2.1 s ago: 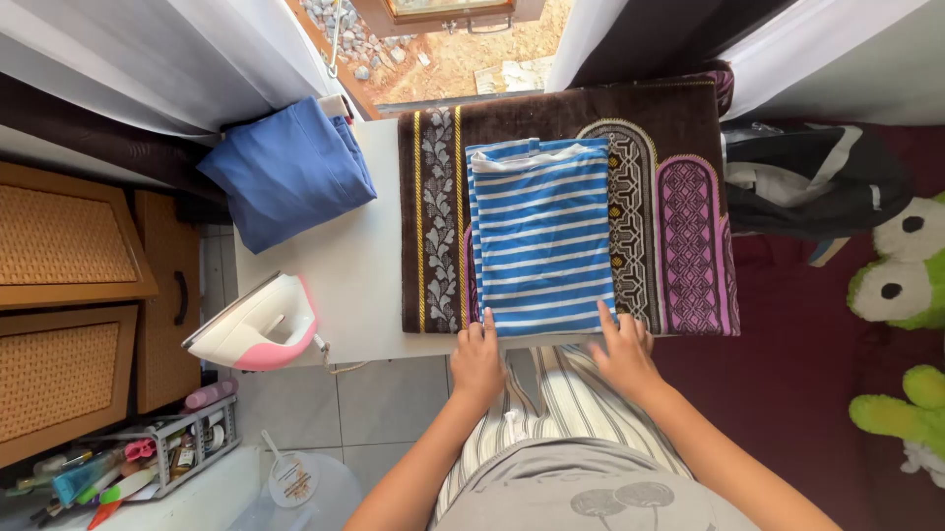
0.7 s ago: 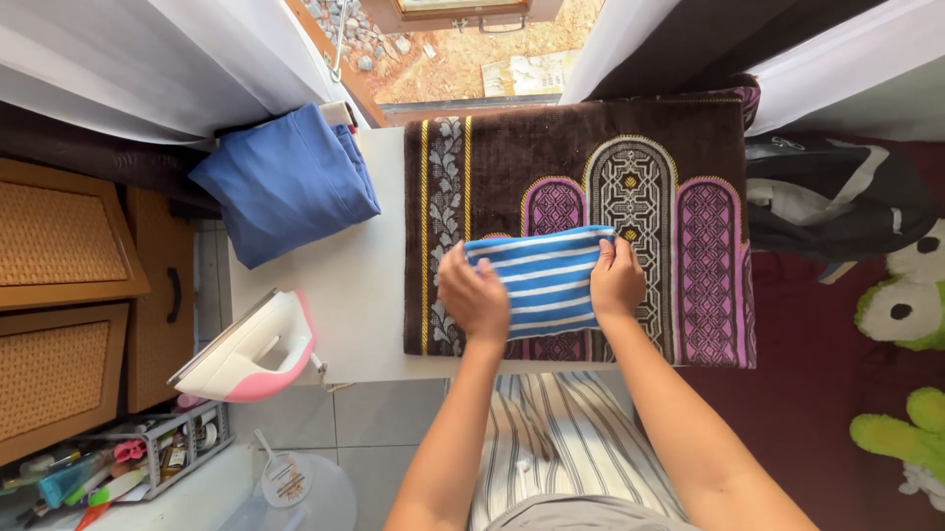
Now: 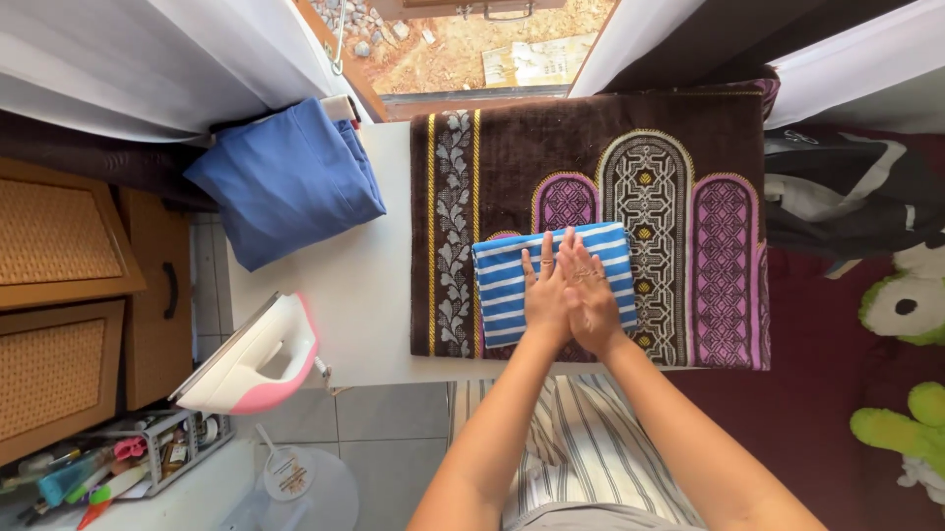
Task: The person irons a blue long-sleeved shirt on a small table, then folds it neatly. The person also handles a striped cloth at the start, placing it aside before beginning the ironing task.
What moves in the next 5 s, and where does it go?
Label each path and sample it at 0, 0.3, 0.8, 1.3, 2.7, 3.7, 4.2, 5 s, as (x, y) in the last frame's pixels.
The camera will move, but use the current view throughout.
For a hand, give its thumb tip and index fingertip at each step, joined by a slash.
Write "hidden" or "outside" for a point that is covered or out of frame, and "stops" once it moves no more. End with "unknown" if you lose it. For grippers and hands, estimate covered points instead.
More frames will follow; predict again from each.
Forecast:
blue and white striped cloth: (554, 283) (548, 277) (558, 277) (552, 280) (552, 270) (435, 309) (475, 280) (337, 187)
blue long-sleeved shirt: (289, 180) (289, 180) (289, 180) (289, 180) (289, 180) (277, 188) (260, 181) (426, 315)
left hand: (584, 286)/(577, 240) (521, 278)/(494, 256) (485, 256)/(476, 261) (479, 256)/(477, 268) (491, 250)/(466, 254) (284, 238)/(301, 239) (240, 211)/(257, 193) (402, 324)/(422, 305)
right hand: (570, 287)/(564, 251) (571, 280)/(597, 244) (622, 244)/(640, 244) (536, 278)/(547, 257) (602, 227)/(613, 236) (473, 284)/(474, 285) (539, 280)/(530, 262) (400, 155)/(400, 153)

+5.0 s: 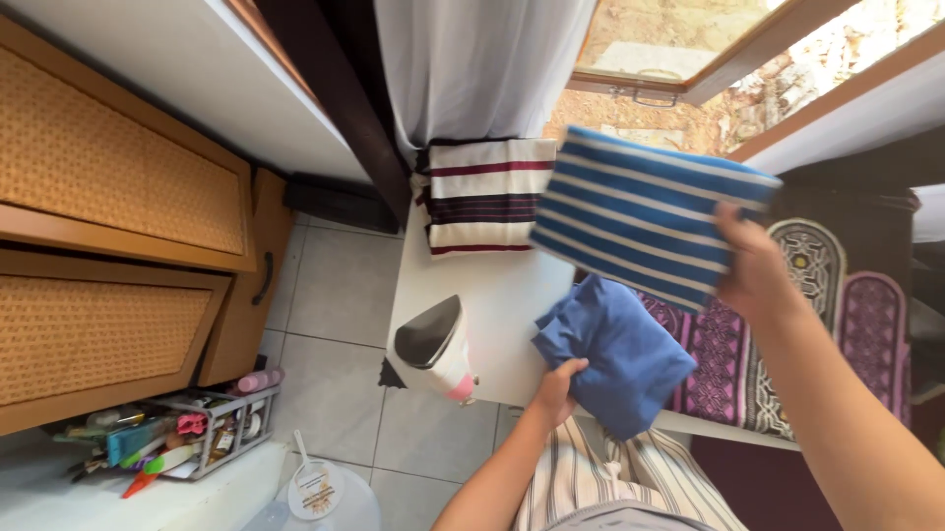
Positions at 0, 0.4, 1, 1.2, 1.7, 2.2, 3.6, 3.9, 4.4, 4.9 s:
blue and white striped cloth: (647, 215) (502, 189) (517, 193) stops
blue long-sleeved shirt: (616, 354) (615, 354) (634, 348) (719, 369) (869, 336) (832, 345) (742, 366) (716, 375) (725, 371) outside
left hand: (587, 357)/(598, 344) (589, 361)/(595, 350) (621, 350)/(633, 346) (723, 369)/(729, 357) (861, 345)/(839, 325) (714, 375)/(697, 353) (701, 373)/(701, 372) (611, 355)/(624, 352) (615, 349)/(633, 344) (754, 276)/(806, 246)
right hand: (729, 202)/(696, 200) (565, 159)/(548, 171) (697, 335)/(688, 322) (789, 369)/(736, 361) outside/(939, 354) (891, 376)/(899, 367) (776, 421)/(768, 394) (773, 367)/(780, 350) (821, 314)/(808, 299) outside

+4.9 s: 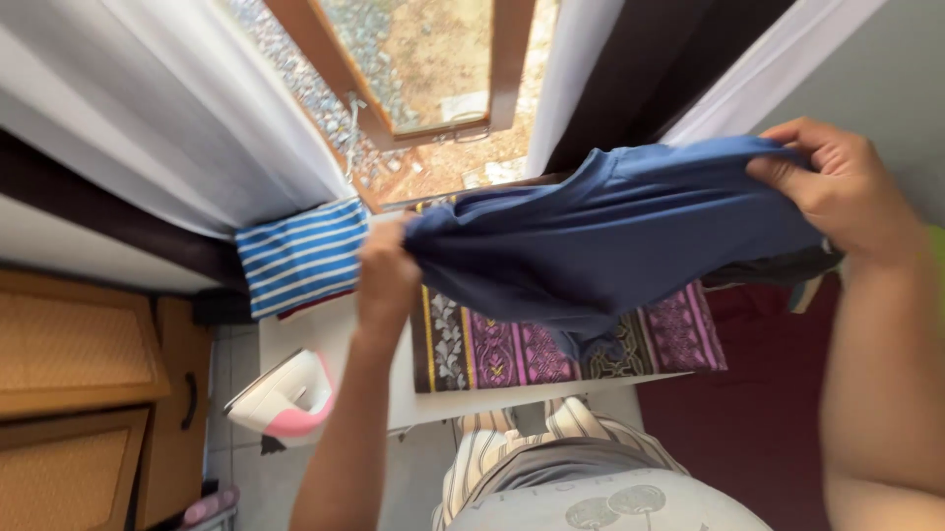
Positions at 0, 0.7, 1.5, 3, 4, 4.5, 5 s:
blue long-sleeved shirt: (598, 239) (658, 357) (558, 276) (561, 291) (556, 288) (556, 285) (567, 256)
left hand: (398, 246)/(414, 214) (370, 403)/(384, 381) (484, 296)/(469, 263) (451, 405)/(448, 414) (475, 361)/(467, 361) (464, 361)/(445, 364) (485, 196)/(469, 181)
right hand: (750, 168)/(750, 152) (843, 320)/(863, 305) (639, 279)/(649, 251) (679, 379)/(697, 384) (659, 337)/(680, 326) (675, 333)/(691, 332) (654, 189)/(666, 179)

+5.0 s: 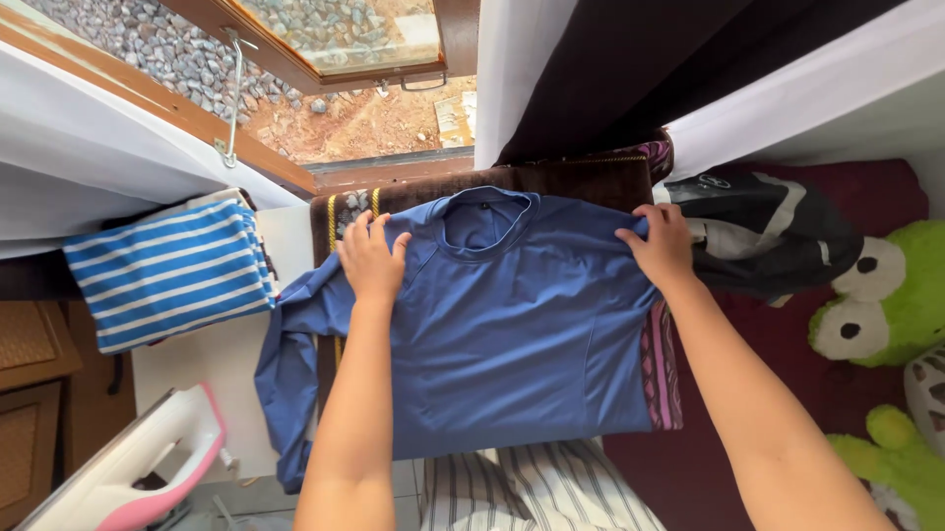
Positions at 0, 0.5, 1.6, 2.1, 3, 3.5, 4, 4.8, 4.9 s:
blue long-sleeved shirt: (505, 317) (501, 325) (500, 309) (502, 308) (500, 325) (492, 337) (503, 327) (511, 321) (511, 321)
pink and white iron: (133, 469) (133, 469) (133, 469) (133, 469) (133, 469) (133, 469) (133, 469) (152, 477) (150, 481)
left hand: (406, 236)/(384, 218) (405, 212)/(396, 202) (438, 192)/(416, 173) (463, 220)/(467, 187) (460, 262)/(426, 226) (386, 420)/(357, 408) (399, 448)/(374, 418) (207, 485)/(187, 485) (205, 482)/(192, 482)
right hand: (624, 230)/(640, 216) (596, 193)/(602, 190) (541, 178)/(539, 170) (480, 220)/(477, 196) (518, 331)/(509, 300) (617, 402)/(655, 383) (619, 416)/(651, 402) (475, 412)/(480, 379) (433, 430)/(437, 398)

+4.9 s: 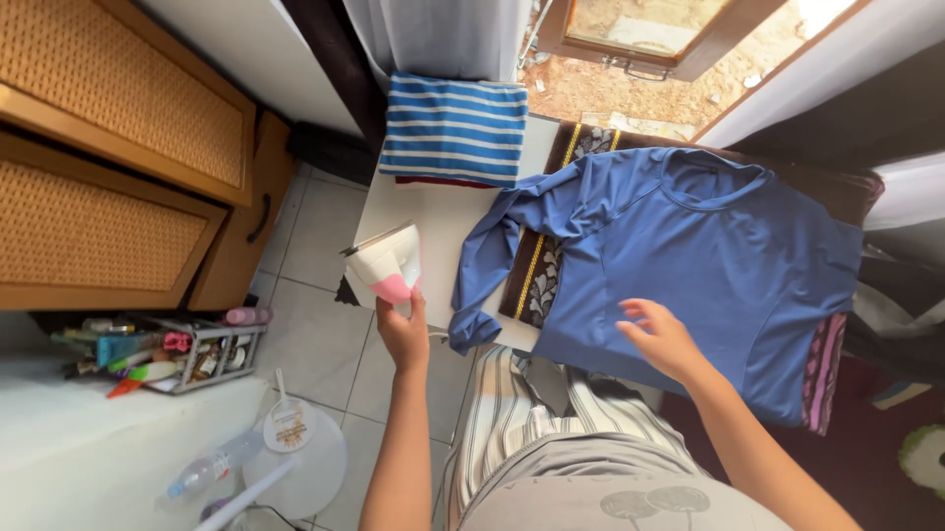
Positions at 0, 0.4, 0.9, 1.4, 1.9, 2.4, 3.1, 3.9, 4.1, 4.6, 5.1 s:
blue long-sleeved shirt: (685, 277) (685, 277) (685, 277) (685, 277) (677, 275) stops
pink and white iron: (385, 265) (387, 256) (561, 272) (730, 288) (702, 297) (717, 240) (698, 226) (695, 232) (708, 198) (710, 307) (798, 232)
left hand: (416, 290)/(401, 287) (409, 279)/(399, 273) (567, 323)/(559, 304) (727, 338)/(734, 315) (651, 278)/(654, 247) (619, 232)/(627, 207) (613, 226)/(619, 200) (614, 217)/(617, 197) (612, 218)/(615, 197) (616, 215)/(621, 198) (615, 219)/(622, 207)
right hand: (622, 326)/(625, 305) (534, 333)/(529, 313) (610, 362)/(612, 327) (711, 342)/(742, 322) (697, 320)/(726, 296) (715, 252)/(749, 234) (697, 248)/(721, 221) (694, 259)/(717, 233) (706, 222)/(729, 199) (698, 348)/(703, 313) (794, 250)/(825, 233)

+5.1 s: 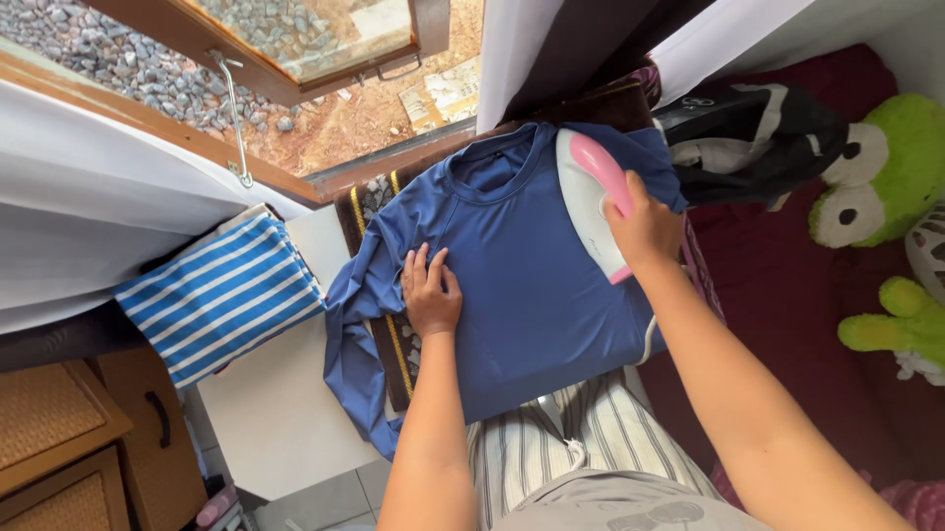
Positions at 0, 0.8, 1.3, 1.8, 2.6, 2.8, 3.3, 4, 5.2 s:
pink and white iron: (596, 199) (610, 276) (586, 352) (555, 311) (559, 341) (562, 349) (578, 344) (637, 290) (601, 168)
left hand: (443, 267)/(442, 252) (443, 263)/(442, 248) (443, 260)/(442, 246) (446, 276)/(440, 251) (448, 354)/(440, 326) (450, 355)/(440, 326) (510, 332)/(496, 300) (515, 330)/(506, 296) (516, 335)/(513, 300)
right hand: (609, 203)/(625, 173) (632, 287)/(642, 256) (609, 383)/(596, 352) (575, 328)/(577, 296) (579, 354)/(575, 325) (588, 365)/(582, 338) (597, 359)/(597, 328) (662, 302)/(669, 274) (615, 169)/(628, 144)

